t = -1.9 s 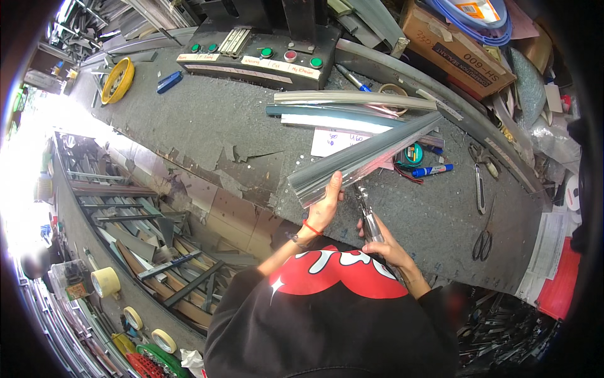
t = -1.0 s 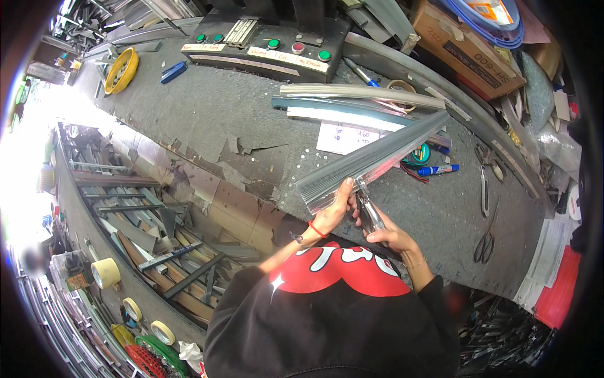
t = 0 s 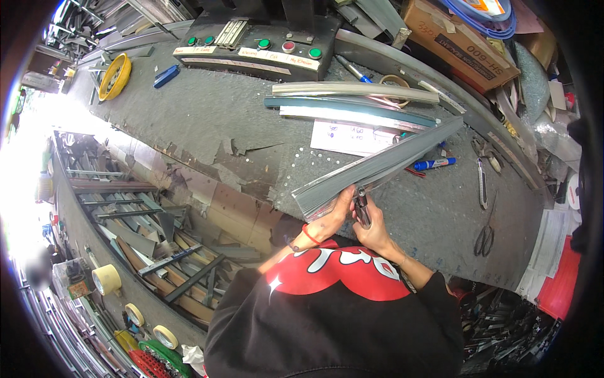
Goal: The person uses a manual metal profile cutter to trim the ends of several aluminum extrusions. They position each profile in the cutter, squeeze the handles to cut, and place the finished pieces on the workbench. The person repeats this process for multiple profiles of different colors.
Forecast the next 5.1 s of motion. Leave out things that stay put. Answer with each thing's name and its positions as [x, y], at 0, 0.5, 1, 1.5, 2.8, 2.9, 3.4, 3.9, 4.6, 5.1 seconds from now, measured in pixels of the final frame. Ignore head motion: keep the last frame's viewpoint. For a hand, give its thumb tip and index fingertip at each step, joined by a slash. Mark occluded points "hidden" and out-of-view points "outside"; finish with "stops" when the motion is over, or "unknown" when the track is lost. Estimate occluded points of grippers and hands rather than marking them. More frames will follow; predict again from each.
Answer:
metal punch pliers (profile cutter): [361, 207] [359, 201] [399, 228] [397, 219] [418, 186] [419, 190] [408, 190] [410, 212] [384, 208] [377, 216]
gray pleated strip with aluminum rails: [377, 168] [366, 160] [341, 143] [345, 145] [350, 189] [352, 194] [345, 204] [353, 175] [332, 162] [334, 176]
left hand: [354, 185]/[358, 198] [339, 175]/[340, 187] [276, 178]/[260, 188] [342, 151]/[342, 137] [369, 177]/[368, 174] [371, 183]/[371, 179] [376, 205]/[376, 198] [363, 179]/[369, 199] [344, 158]/[364, 169] [358, 181]/[370, 181]
right hand: [354, 221]/[354, 195] [363, 230]/[351, 205] [397, 264]/[390, 235] [379, 262]/[379, 230] [391, 211]/[396, 184] [391, 215]/[397, 187] [392, 221]/[395, 188] [376, 235]/[396, 196] [364, 249]/[380, 200] [367, 247]/[368, 196]

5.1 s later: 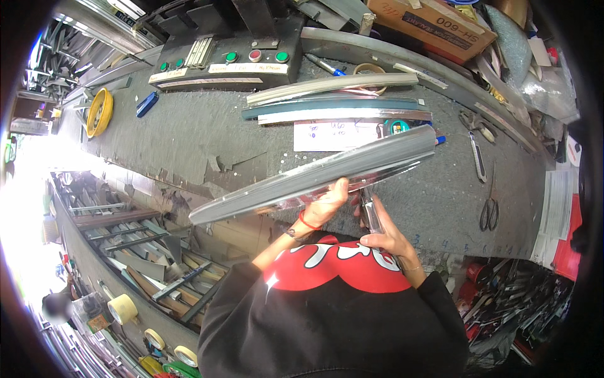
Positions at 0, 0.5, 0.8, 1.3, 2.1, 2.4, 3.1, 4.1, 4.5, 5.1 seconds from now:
metal punch pliers (profile cutter): [370, 210] [371, 201] [371, 204] [374, 207] [370, 205] [369, 205] [356, 190] [443, 195] [464, 188] [447, 236]
gray pleated strip with aluminum rails: [319, 177] [319, 178] [318, 180] [317, 184] [316, 186] [314, 186] [300, 184] [380, 204] [392, 199] [438, 191]
left hand: [343, 178]/[357, 175] [344, 175]/[358, 172] [343, 180]/[356, 172] [345, 178]/[367, 178] [344, 179]/[354, 190] [342, 179]/[357, 182] [335, 168]/[346, 175] [346, 211]/[353, 211] [362, 208]/[362, 207] [408, 204]/[421, 207]
right hand: [364, 242]/[359, 191] [373, 243]/[362, 190] [375, 243]/[357, 192] [382, 239]/[360, 191] [371, 240]/[361, 189] [367, 236]/[357, 190] [358, 213]/[349, 196] [444, 224]/[435, 206] [471, 217]/[461, 199] [443, 266]/[435, 243]

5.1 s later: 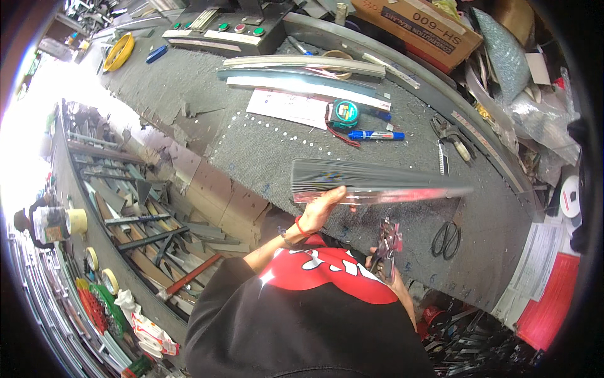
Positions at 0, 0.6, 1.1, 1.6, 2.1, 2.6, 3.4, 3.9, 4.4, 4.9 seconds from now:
metal punch pliers (profile cutter): [388, 246] [368, 221] [370, 209] [367, 217] [362, 221] [360, 220] [357, 202] [353, 202] [371, 194] [376, 196]
gray pleated strip with aluminum rails: [377, 183] [373, 165] [372, 171] [370, 168] [371, 168] [373, 167] [368, 157] [335, 152] [305, 152] [294, 145]
left hand: [338, 185]/[355, 197] [344, 176]/[349, 182] [353, 185]/[356, 198] [351, 184]/[353, 205] [348, 190]/[348, 208] [349, 189]/[348, 206] [341, 176]/[344, 189] [311, 162]/[318, 178] [286, 154]/[287, 173] [269, 153]/[278, 170]
right hand: [373, 277]/[373, 249] [363, 260]/[359, 224] [371, 242]/[358, 215] [365, 251]/[355, 218] [357, 255]/[354, 211] [352, 254]/[355, 206] [355, 221]/[355, 192] [363, 241]/[349, 216] [374, 202]/[368, 163] [326, 141]/[329, 139]

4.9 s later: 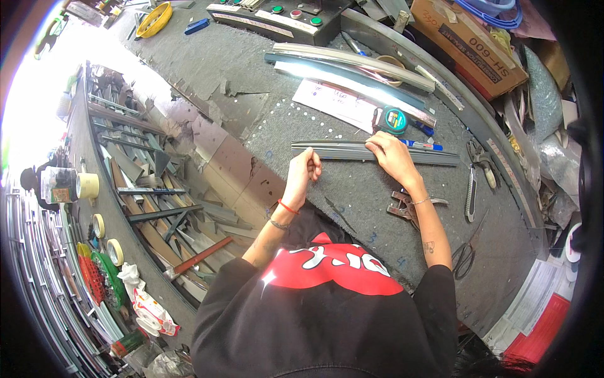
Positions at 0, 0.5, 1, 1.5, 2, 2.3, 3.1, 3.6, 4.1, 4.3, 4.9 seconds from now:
metal punch pliers (profile cutter): [406, 207] [406, 207] [406, 207] [406, 207] [409, 211] [440, 210] [438, 200] [431, 198] [445, 216] [432, 214] [414, 210]
gray pleated strip with aluminum rails: [375, 152] [354, 165] [188, 100] [215, 96] [215, 96] [224, 108] [232, 70] stops
brown pleated strip with aluminum rails: [352, 86] [352, 86] [352, 86] [352, 86] [352, 86] [352, 86] [352, 86] [351, 88] [345, 153] [343, 174] [342, 175]
left hand: [310, 147]/[316, 165] [364, 163]/[366, 139] [254, 110]/[271, 89] [301, 93]/[313, 74] [347, 93]/[355, 83] [245, 101]/[254, 85] [303, 80]/[313, 69] [340, 91]/[345, 79] [323, 163]/[331, 149] [352, 190]/[364, 173] [390, 200]/[393, 186]
right hand: [369, 145]/[370, 143] [375, 148]/[374, 139] [414, 229]/[443, 196] [419, 237]/[441, 190] [416, 229]/[432, 207] [427, 229]/[444, 209] [425, 214]/[447, 202] [422, 214]/[444, 199] [416, 227]/[429, 211] [404, 236]/[407, 221] [390, 232]/[412, 203]

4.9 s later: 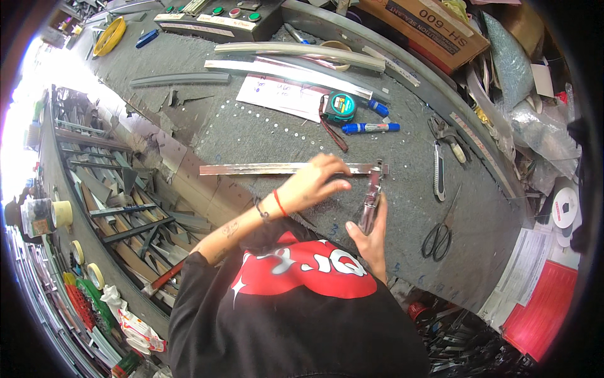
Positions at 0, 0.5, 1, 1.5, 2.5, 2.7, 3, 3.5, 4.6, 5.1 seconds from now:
metal punch pliers (profile cutter): [372, 197] [351, 196] [367, 218] [374, 239] [389, 191] [389, 186] [379, 186] [374, 180] [375, 186] [369, 189]
brown pleated strip with aluminum rails: [293, 169] [293, 169] [293, 169] [293, 167] [308, 178] [307, 177] [312, 178] [310, 184] [304, 168] [293, 180]
left hand: [347, 189]/[348, 174] [345, 195]/[354, 188] [340, 182]/[335, 165] [331, 165]/[327, 160] [343, 169]/[340, 164] [338, 168]/[336, 164] [340, 176]/[343, 169] [348, 175]/[351, 160] [330, 173]/[333, 183] [328, 183]/[335, 194]
right hand: [351, 222]/[372, 189] [371, 228]/[338, 209] [364, 250]/[344, 213] [359, 271]/[353, 237] [358, 210]/[371, 178] [356, 209]/[369, 175] [353, 211]/[364, 179] [351, 207]/[360, 176] [358, 216]/[359, 174] [355, 222]/[349, 183]

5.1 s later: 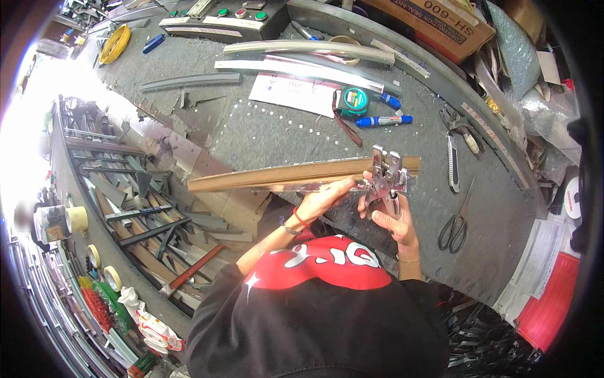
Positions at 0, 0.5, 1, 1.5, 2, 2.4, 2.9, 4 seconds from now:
metal punch pliers (profile cutter): [385, 182] [380, 186] [356, 183] [352, 187] [355, 188] [357, 186] [348, 175] [377, 170]
brown pleated strip with aluminum rails: [310, 176] [298, 146] [302, 157] [296, 166] [299, 167] [299, 168] [276, 191] [308, 153]
left hand: [344, 178]/[352, 189] [308, 146]/[323, 137] [324, 150]/[337, 158] [331, 156]/[339, 154] [335, 160]/[341, 155] [337, 162]/[342, 153] [335, 152]/[339, 149] [340, 149]/[350, 155]
right hand: [372, 215]/[365, 177] [371, 222]/[362, 183] [343, 227]/[348, 173] [346, 229]/[342, 177] [348, 228]/[349, 171] [349, 219]/[346, 174] [341, 198]/[333, 181] [381, 199]/[370, 172]

